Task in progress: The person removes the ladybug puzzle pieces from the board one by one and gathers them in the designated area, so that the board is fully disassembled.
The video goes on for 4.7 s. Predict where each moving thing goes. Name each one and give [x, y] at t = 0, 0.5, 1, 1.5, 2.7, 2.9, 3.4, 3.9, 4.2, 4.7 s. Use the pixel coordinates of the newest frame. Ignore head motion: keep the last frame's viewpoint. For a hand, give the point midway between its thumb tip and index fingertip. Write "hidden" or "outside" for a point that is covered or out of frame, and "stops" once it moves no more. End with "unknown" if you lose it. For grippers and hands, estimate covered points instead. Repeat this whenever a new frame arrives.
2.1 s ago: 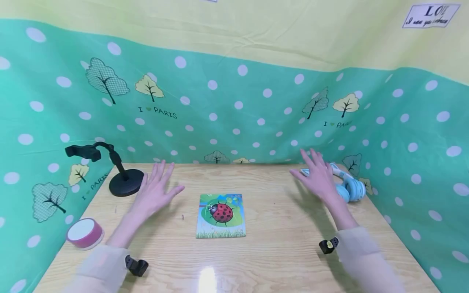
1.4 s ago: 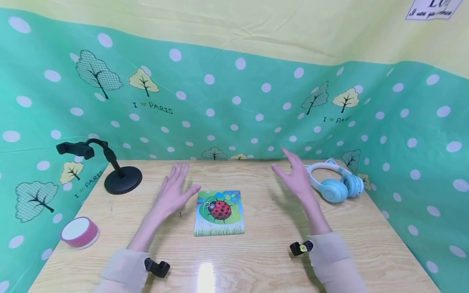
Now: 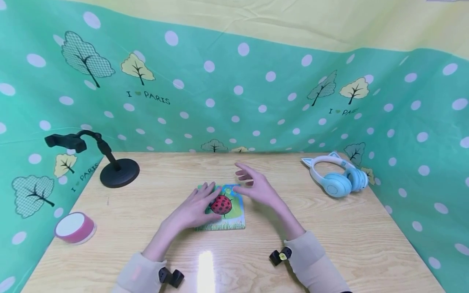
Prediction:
right hand: [231, 177] [227, 186] [228, 192] [230, 197] [228, 196] [227, 195] [226, 196] [227, 196] [227, 195] [228, 192]

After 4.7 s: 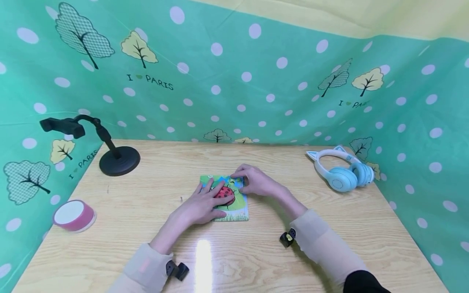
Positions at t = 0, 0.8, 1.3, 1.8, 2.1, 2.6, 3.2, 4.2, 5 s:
blue sky corner puzzle piece: [238, 182] [248, 181] [276, 179] [295, 179] [301, 180] [307, 182] [308, 182] hidden [307, 182]
right hand: [232, 184] [246, 181] [274, 179] [294, 178] [301, 178] [305, 180] [306, 179] [274, 161] [234, 183]

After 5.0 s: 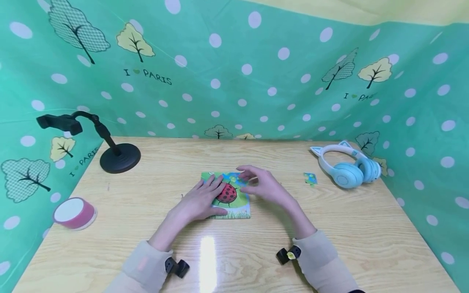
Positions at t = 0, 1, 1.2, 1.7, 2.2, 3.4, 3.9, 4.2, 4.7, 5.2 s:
red and green ladybug puzzle piece: [237, 193] [237, 193] [237, 193] [237, 192] [236, 192] [237, 192] [238, 190] [243, 188] [270, 189] [299, 188]
right hand: [235, 180] [234, 193] [234, 194] [234, 197] [233, 197] [235, 194] [238, 191] [242, 189] [270, 188] [300, 188]

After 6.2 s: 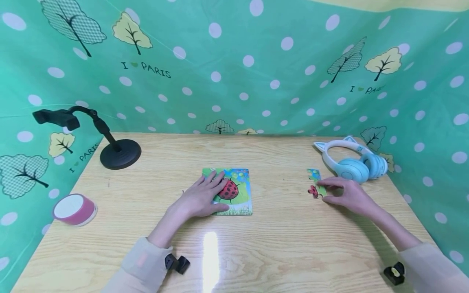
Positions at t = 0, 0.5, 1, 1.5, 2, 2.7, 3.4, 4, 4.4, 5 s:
right hand: [319, 192] [317, 185] [289, 166] [258, 160] [235, 179] [235, 195] [236, 199] [234, 204] stops

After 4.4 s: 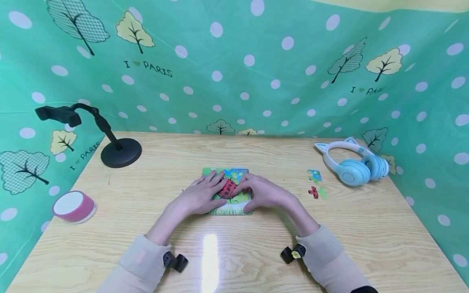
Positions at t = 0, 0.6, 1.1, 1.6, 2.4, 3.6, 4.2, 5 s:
green and white corner puzzle piece: [241, 200] [241, 201] [241, 200] [252, 198] [295, 199] [326, 215] stops
right hand: [233, 206] [234, 206] [235, 206] [248, 201] [292, 201] [322, 219] [322, 219] [302, 167]

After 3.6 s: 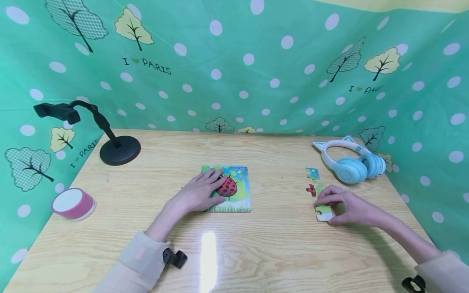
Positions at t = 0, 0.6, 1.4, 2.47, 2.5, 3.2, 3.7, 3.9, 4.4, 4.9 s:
right hand: [320, 217] [319, 216] [301, 165] [243, 150] [242, 151] [228, 166] [229, 174] stops

